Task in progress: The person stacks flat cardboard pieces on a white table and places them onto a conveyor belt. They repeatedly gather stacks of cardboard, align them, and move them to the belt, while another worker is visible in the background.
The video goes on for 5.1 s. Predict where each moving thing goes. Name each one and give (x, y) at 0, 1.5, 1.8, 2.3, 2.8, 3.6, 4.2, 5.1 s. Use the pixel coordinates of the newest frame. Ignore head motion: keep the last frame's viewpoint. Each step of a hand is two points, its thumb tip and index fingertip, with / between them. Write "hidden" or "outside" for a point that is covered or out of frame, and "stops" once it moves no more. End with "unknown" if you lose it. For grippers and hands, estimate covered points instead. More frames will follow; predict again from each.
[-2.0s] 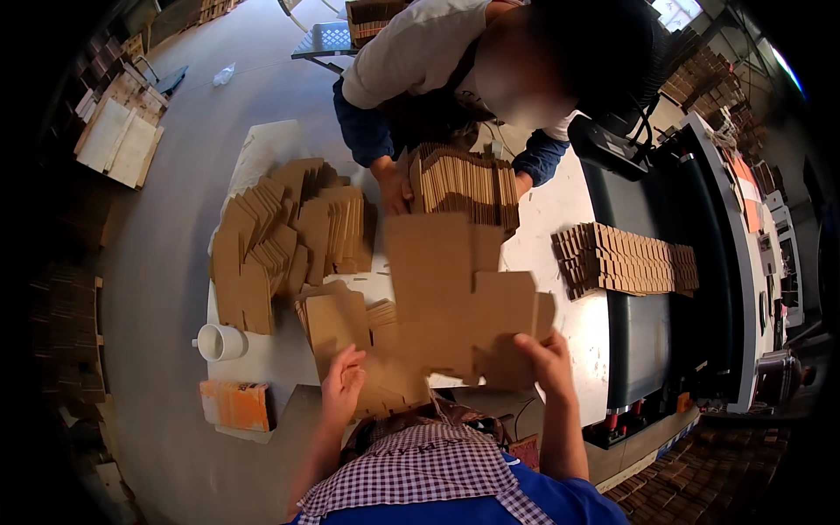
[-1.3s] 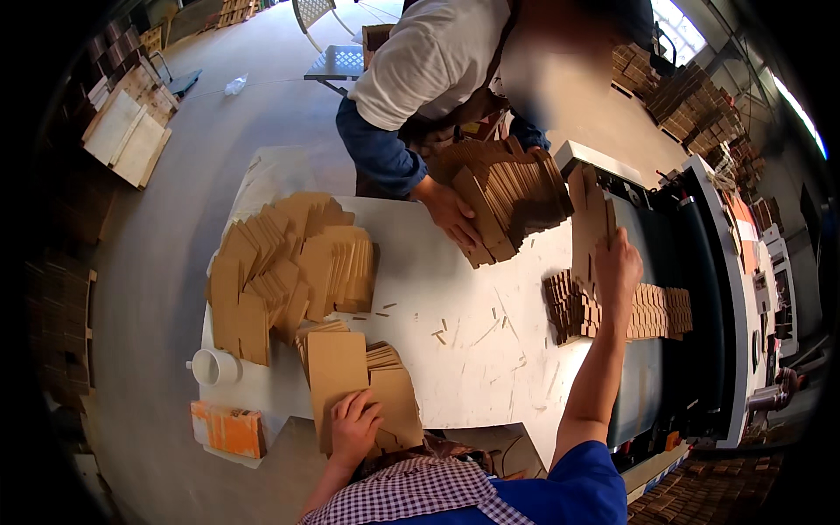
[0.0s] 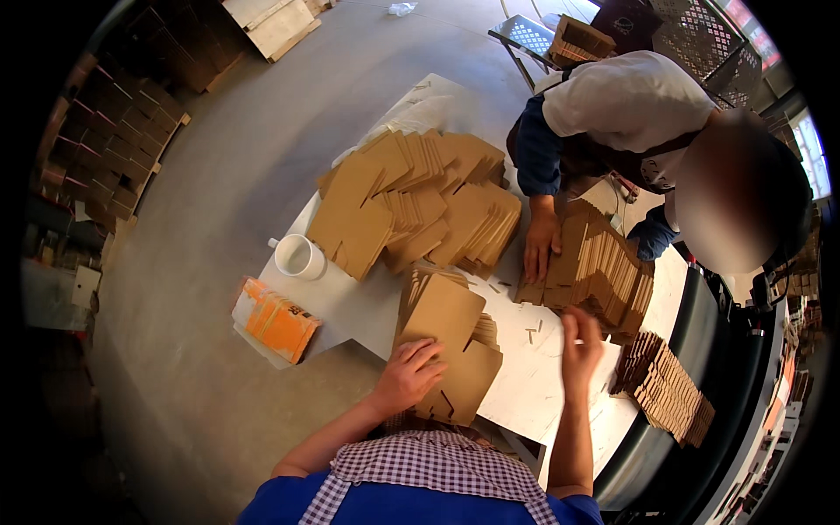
loose pile of cardboard blanks: (417, 199) (451, 193) (438, 186) stops
batch of cardboard blanks: (656, 381) (656, 381) (656, 381) (656, 381) (656, 381) (656, 385) (653, 386) (591, 416)
left hand: (439, 378)/(443, 364) (460, 193)/(460, 163) (436, 188)/(432, 167) (420, 178)/(421, 161) (475, 198)/(479, 174) (627, 341)/(615, 337) (635, 361)/(629, 354) (561, 426)/(566, 410)
right hand: (568, 318)/(571, 311) (515, 193)/(518, 192) (510, 197)/(529, 193) (549, 304)/(560, 300) (604, 414)/(606, 411) (662, 401)/(669, 401) (673, 386)/(669, 392) (604, 432)/(601, 416)

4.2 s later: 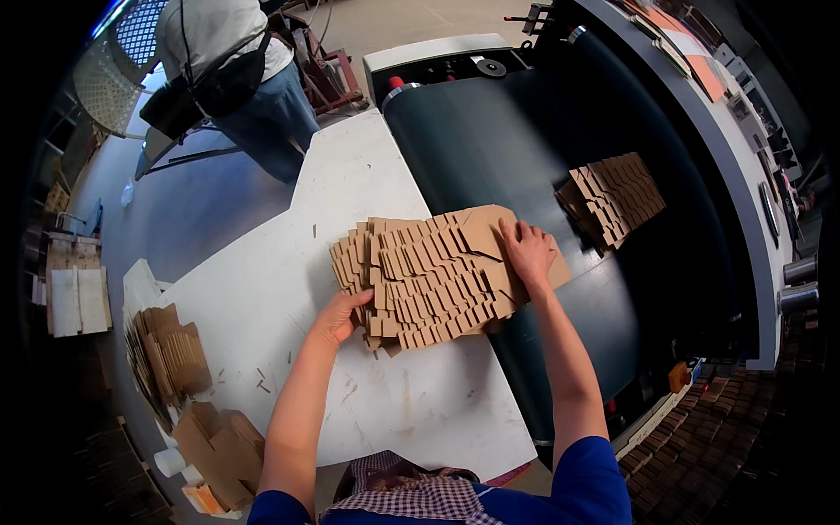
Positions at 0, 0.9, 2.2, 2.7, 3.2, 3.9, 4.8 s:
stack of cardboard blanks: (220, 449) (220, 449) (220, 449) (204, 461) (218, 456) (269, 432) (270, 439)
batch of cardboard blanks: (440, 278) (347, 417) (225, 447) (217, 473) (230, 470) (257, 432) (266, 439)
left hand: (372, 292)/(378, 282) (306, 459)/(304, 440) (238, 480)/(202, 450) (204, 473)/(188, 461) (200, 479)/(185, 467) (237, 457)/(234, 438) (230, 420)/(294, 417)
right hand: (502, 225)/(522, 225) (403, 408)/(399, 383) (318, 401)/(297, 409) (240, 430)/(248, 441) (254, 410)/(280, 418) (278, 413)/(312, 400) (303, 430)/(335, 419)

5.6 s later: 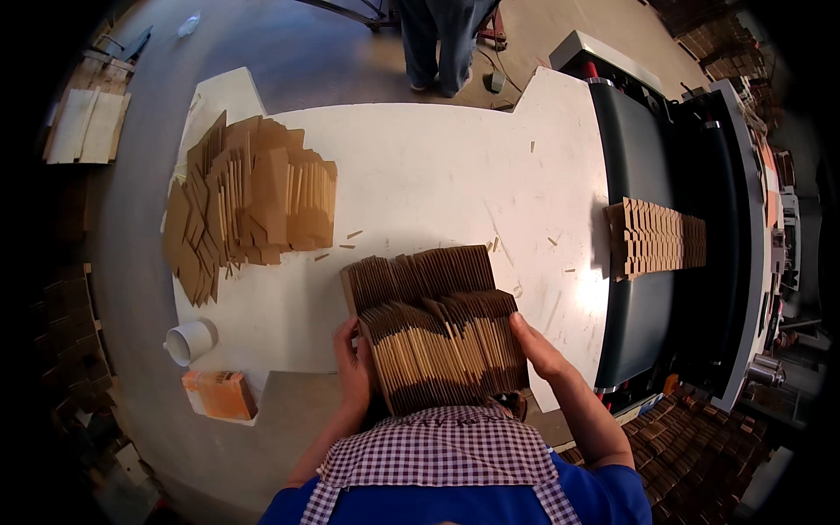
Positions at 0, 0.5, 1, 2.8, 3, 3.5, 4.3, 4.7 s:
stack of cardboard blanks: (433, 331) (466, 246) (431, 195) (402, 134) stops
batch of cardboard blanks: (479, 325) (507, 245) (471, 189) hidden hidden hidden hidden hidden
left hand: (363, 339)/(355, 320) (390, 242)/(388, 230) (358, 185)/(371, 175) (324, 132)/(303, 112) (323, 143)/(304, 123) (176, 243)/(163, 235) (186, 221)/(182, 216) (197, 213)/(192, 223)
right hand: (511, 314)/(497, 308) (539, 227)/(508, 235) (508, 168)/(486, 178) (463, 144)/(486, 127) (469, 141)/(490, 126) (322, 269)/(321, 261) (202, 264)/(214, 279) (231, 209)/(241, 219)

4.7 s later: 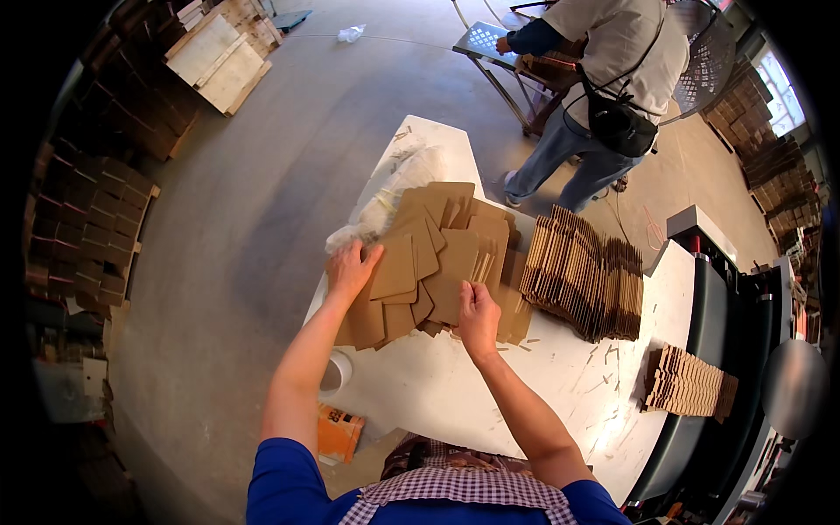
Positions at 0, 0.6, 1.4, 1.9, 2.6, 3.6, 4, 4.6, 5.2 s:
loose pile of cardboard blanks: (427, 265) (447, 252) (444, 268) stops
batch of cardboard blanks: (689, 383) (689, 383) (689, 383) (689, 383) (685, 385) (686, 386) (676, 401) (622, 440) (639, 449)
left hand: (379, 248)/(359, 251) (407, 212)/(389, 214) (491, 276)/(492, 265) (629, 367)/(615, 363) (646, 362)/(636, 353) (674, 381)/(667, 373) (643, 419)/(649, 403) (663, 418)/(657, 404) (678, 436)/(660, 444)
right hand: (465, 283)/(463, 293) (485, 282)/(482, 284) (512, 362)/(511, 354) (616, 433)/(609, 428) (704, 405)/(709, 406) (707, 367)/(697, 376) (701, 395)/(697, 386) (644, 446)/(632, 440) (640, 468)/(621, 463)

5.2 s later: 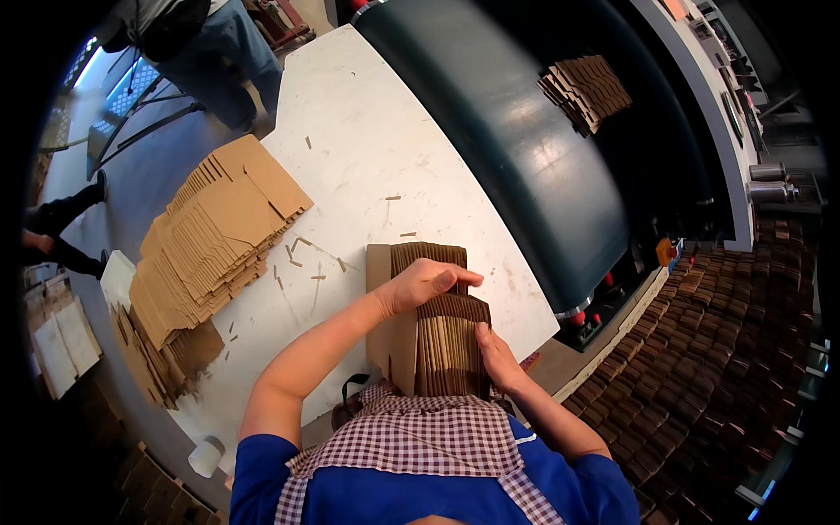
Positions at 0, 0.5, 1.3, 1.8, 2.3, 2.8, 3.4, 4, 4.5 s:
batch of cardboard blanks: (428, 322) (423, 323) (303, 360) stops
white mug: (206, 455) (206, 455) (206, 455) (206, 455) (206, 455) (204, 446) (319, 462) (325, 427) (322, 397)
left hand: (447, 278)/(473, 277) (402, 345)/(384, 308) (339, 356)/(315, 338) (346, 356)/(320, 336) (273, 420)/(246, 422) (220, 446)/(189, 438) (331, 460)/(299, 455) (329, 422)/(319, 428) (313, 388)/(310, 391)
right hand: (480, 325)/(469, 319) (456, 313)/(445, 309) (325, 352)/(314, 326) (319, 375)/(304, 339) (321, 360)/(296, 340) (297, 409)/(270, 399) (301, 422)/(277, 417) (301, 410)/(278, 393) (295, 401)/(273, 385)

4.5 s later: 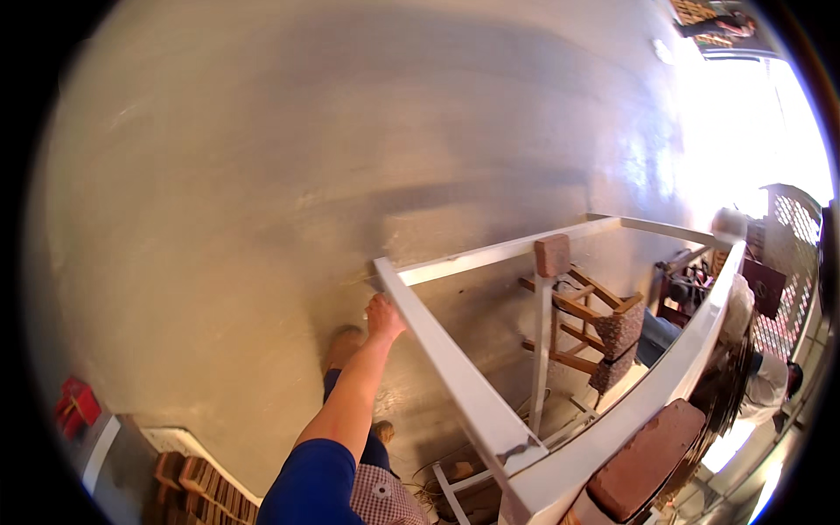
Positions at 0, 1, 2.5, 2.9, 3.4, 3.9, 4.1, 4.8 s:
orange-wrapped brick: (643, 466) (643, 466) (708, 419) (702, 387) stops
left hand: (399, 312)/(387, 293) (502, 498)/(470, 447) (699, 460)/(709, 446) outside/(604, 523) (602, 509)/(592, 499) outside/(593, 524) outside/(590, 520) (699, 501)/(695, 492)
right hand: (586, 504)/(613, 494) (562, 502)/(596, 489) outside/(635, 521) outside outside outside outside (638, 524)/(634, 516)

